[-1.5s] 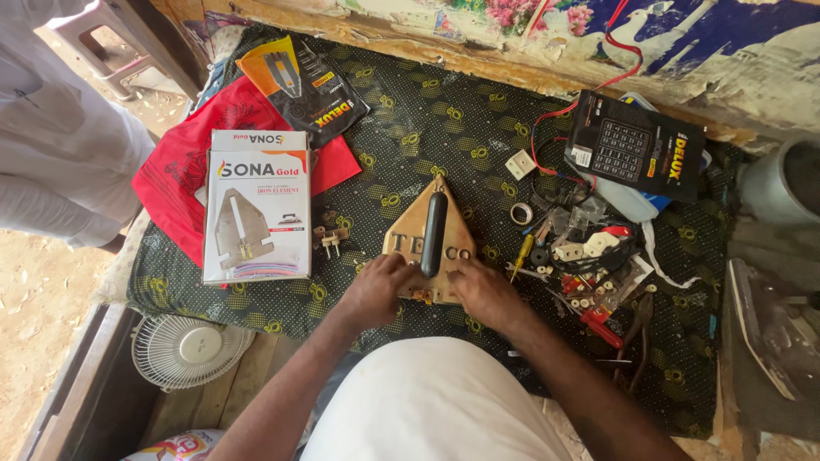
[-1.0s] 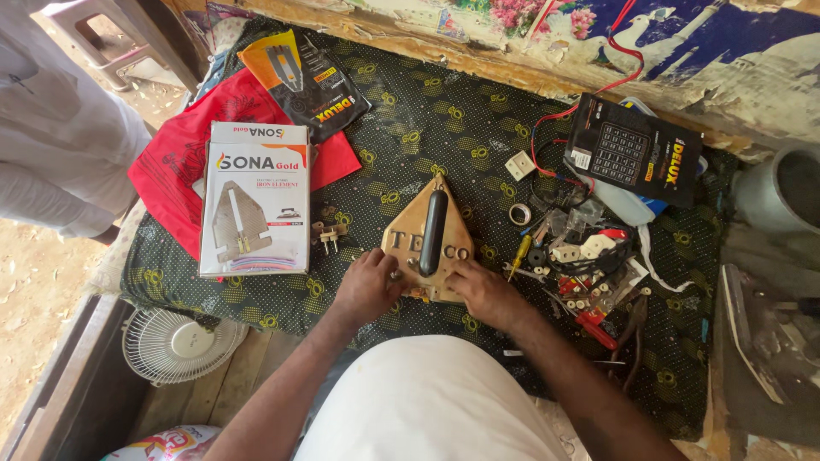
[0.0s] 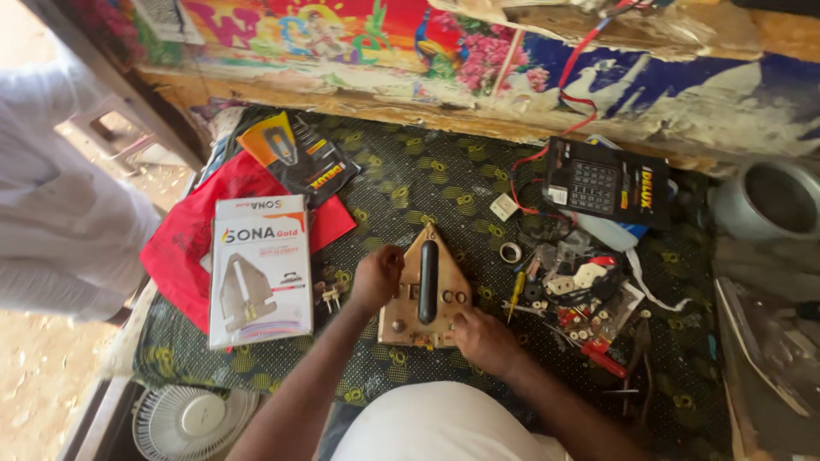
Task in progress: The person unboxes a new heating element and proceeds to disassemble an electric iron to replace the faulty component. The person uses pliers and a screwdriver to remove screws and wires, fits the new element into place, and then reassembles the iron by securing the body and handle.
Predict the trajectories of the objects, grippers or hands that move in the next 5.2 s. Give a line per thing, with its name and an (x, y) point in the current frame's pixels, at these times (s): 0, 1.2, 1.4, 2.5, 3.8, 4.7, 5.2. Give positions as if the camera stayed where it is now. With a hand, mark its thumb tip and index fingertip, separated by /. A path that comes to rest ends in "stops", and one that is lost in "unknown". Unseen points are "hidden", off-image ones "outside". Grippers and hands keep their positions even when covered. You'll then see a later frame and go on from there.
left hand: (399, 262)/(398, 259) (418, 253)/(430, 249) (417, 249)/(423, 246) (418, 255)/(431, 247) (420, 261)/(430, 258) (422, 256)/(432, 252) (423, 257)/(439, 241)
right hand: (450, 334)/(457, 327) (434, 338)/(444, 320) (440, 334)/(442, 324) (447, 334)/(444, 324) (456, 325)/(455, 306) (445, 339)/(458, 331) (451, 336)/(445, 325)

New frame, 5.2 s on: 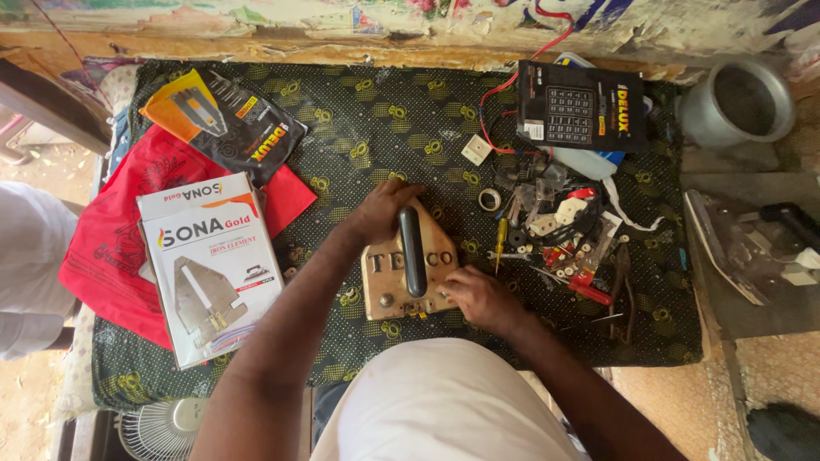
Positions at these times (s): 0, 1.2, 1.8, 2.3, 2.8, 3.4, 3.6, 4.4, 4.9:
left hand: (404, 218)/(420, 198) (405, 217)/(418, 210) (398, 219)/(409, 217) (403, 215)/(413, 206) (407, 204)/(418, 200) (398, 209)/(407, 203) (398, 212)/(414, 207) (376, 318)/(371, 299) (374, 312)/(409, 295)
right hand: (450, 297)/(442, 288) (433, 297)/(454, 293) (438, 291)/(453, 281) (435, 294)/(458, 294) (443, 287)/(454, 290) (444, 293)/(449, 281) (441, 289)/(450, 288) (438, 302)/(441, 297) (434, 286)/(448, 301)

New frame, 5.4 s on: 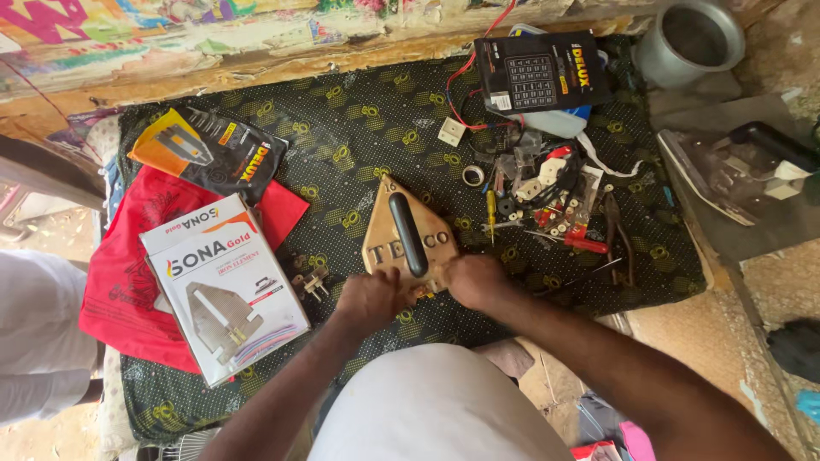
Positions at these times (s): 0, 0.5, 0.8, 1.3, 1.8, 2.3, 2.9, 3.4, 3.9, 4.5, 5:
dark metal pliers: (616, 233) (616, 233) (616, 233) (616, 233) (609, 222) (659, 234) (606, 218) (470, 175) (408, 197) (411, 202) (414, 204)
brass TELCO iron with black handle: (406, 241) (404, 247) (400, 247) (412, 252) (403, 239) (402, 237) (402, 237) (402, 237) (381, 234) (384, 231) (388, 230)
left hand: (383, 311)/(394, 296) (384, 310)/(417, 282) (373, 308)/(376, 289) (371, 305)/(405, 273) (388, 286)/(379, 270) (386, 290)/(384, 272) (376, 296)/(375, 283) (379, 271)/(373, 266) (391, 210)/(368, 193) (394, 214)/(373, 197) (392, 212)/(372, 204)
right hand: (454, 276)/(454, 277) (444, 276)/(448, 281) (439, 286)/(440, 281) (597, 241)/(600, 242) (594, 252)/(610, 243) (667, 237)/(649, 243) (598, 245)/(593, 233) (504, 192)/(470, 173) (432, 218)/(416, 194) (440, 228)/(438, 216) (439, 230)/(425, 211)

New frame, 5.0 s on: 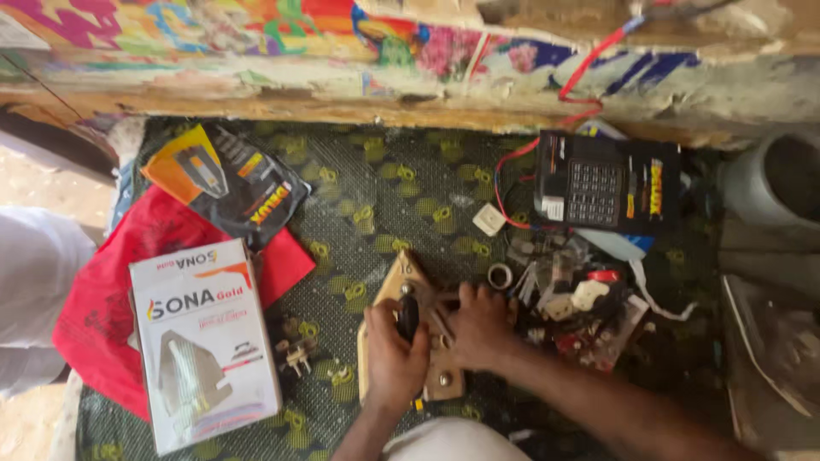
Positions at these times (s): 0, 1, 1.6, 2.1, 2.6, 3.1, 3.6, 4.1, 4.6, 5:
dark metal pliers: (446, 307) (442, 274) (437, 282) (436, 292) (439, 293) (440, 296) (438, 279) (398, 258) (507, 268) (561, 362)
brass TELCO iron with black handle: (410, 336) (413, 332) (409, 336) (406, 337) (404, 339) (402, 336) (402, 338) (404, 334) (417, 332) (424, 346)
left hand: (420, 326)/(400, 310) (424, 324)/(394, 302) (411, 326)/(385, 318) (388, 276)/(396, 255) (376, 293)/(375, 261) (424, 346)/(387, 301) (423, 346)/(382, 295) (427, 344)/(387, 292) (436, 343)/(403, 288) (394, 368)/(383, 340)
right hand: (465, 346)/(456, 317) (472, 277)/(406, 258) (476, 284)/(421, 257) (463, 309)/(439, 269) (456, 306)/(443, 268) (457, 323)/(430, 275) (468, 270)/(426, 249) (405, 235)/(371, 243) (521, 299)/(510, 263) (579, 394)/(551, 346)

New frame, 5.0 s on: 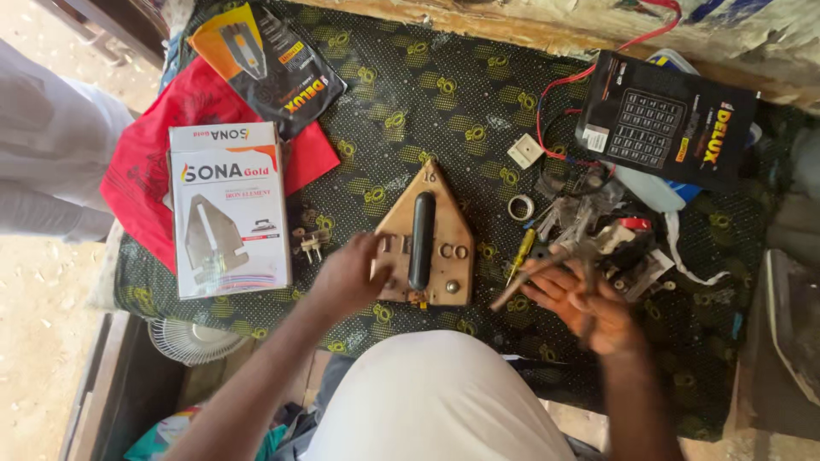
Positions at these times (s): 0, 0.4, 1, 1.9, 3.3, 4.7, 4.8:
dark metal pliers: (557, 266) (538, 293) (537, 288) (518, 286) (497, 302) stops
left hand: (394, 258)/(387, 233) (381, 286)/(399, 266) (434, 304)/(471, 290) (452, 283)/(445, 273) (422, 189)/(433, 184) (385, 275)/(379, 274) (375, 230)/(366, 213)
right hand: (570, 299)/(551, 253) (544, 313)/(527, 290) (540, 311)/(547, 309) (518, 313)/(528, 298) (441, 293)/(452, 269) (474, 213)/(468, 198) (457, 187)/(450, 176)

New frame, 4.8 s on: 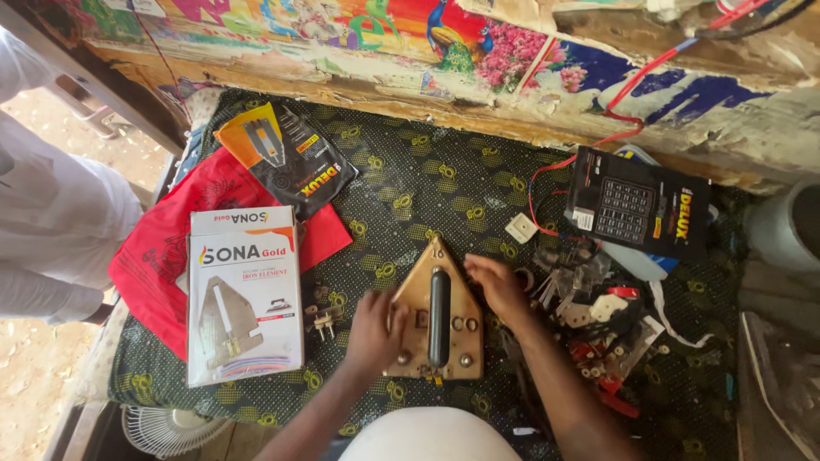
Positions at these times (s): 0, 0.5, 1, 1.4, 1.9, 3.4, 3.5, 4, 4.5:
left hand: (401, 310)/(391, 293) (407, 295)/(413, 270) (395, 376)/(376, 320) (394, 387)/(377, 326) (393, 388)/(383, 326) (384, 386)/(384, 338) (383, 381)/(383, 332) (378, 385)/(389, 343) (394, 387)/(385, 351)
right hand: (475, 269)/(466, 258) (470, 247)/(457, 254) (478, 321)/(482, 278) (481, 382)/(481, 295) (477, 395)/(470, 299) (486, 381)/(491, 305) (487, 386)/(491, 311) (502, 375)/(501, 316) (489, 392)/(497, 315)

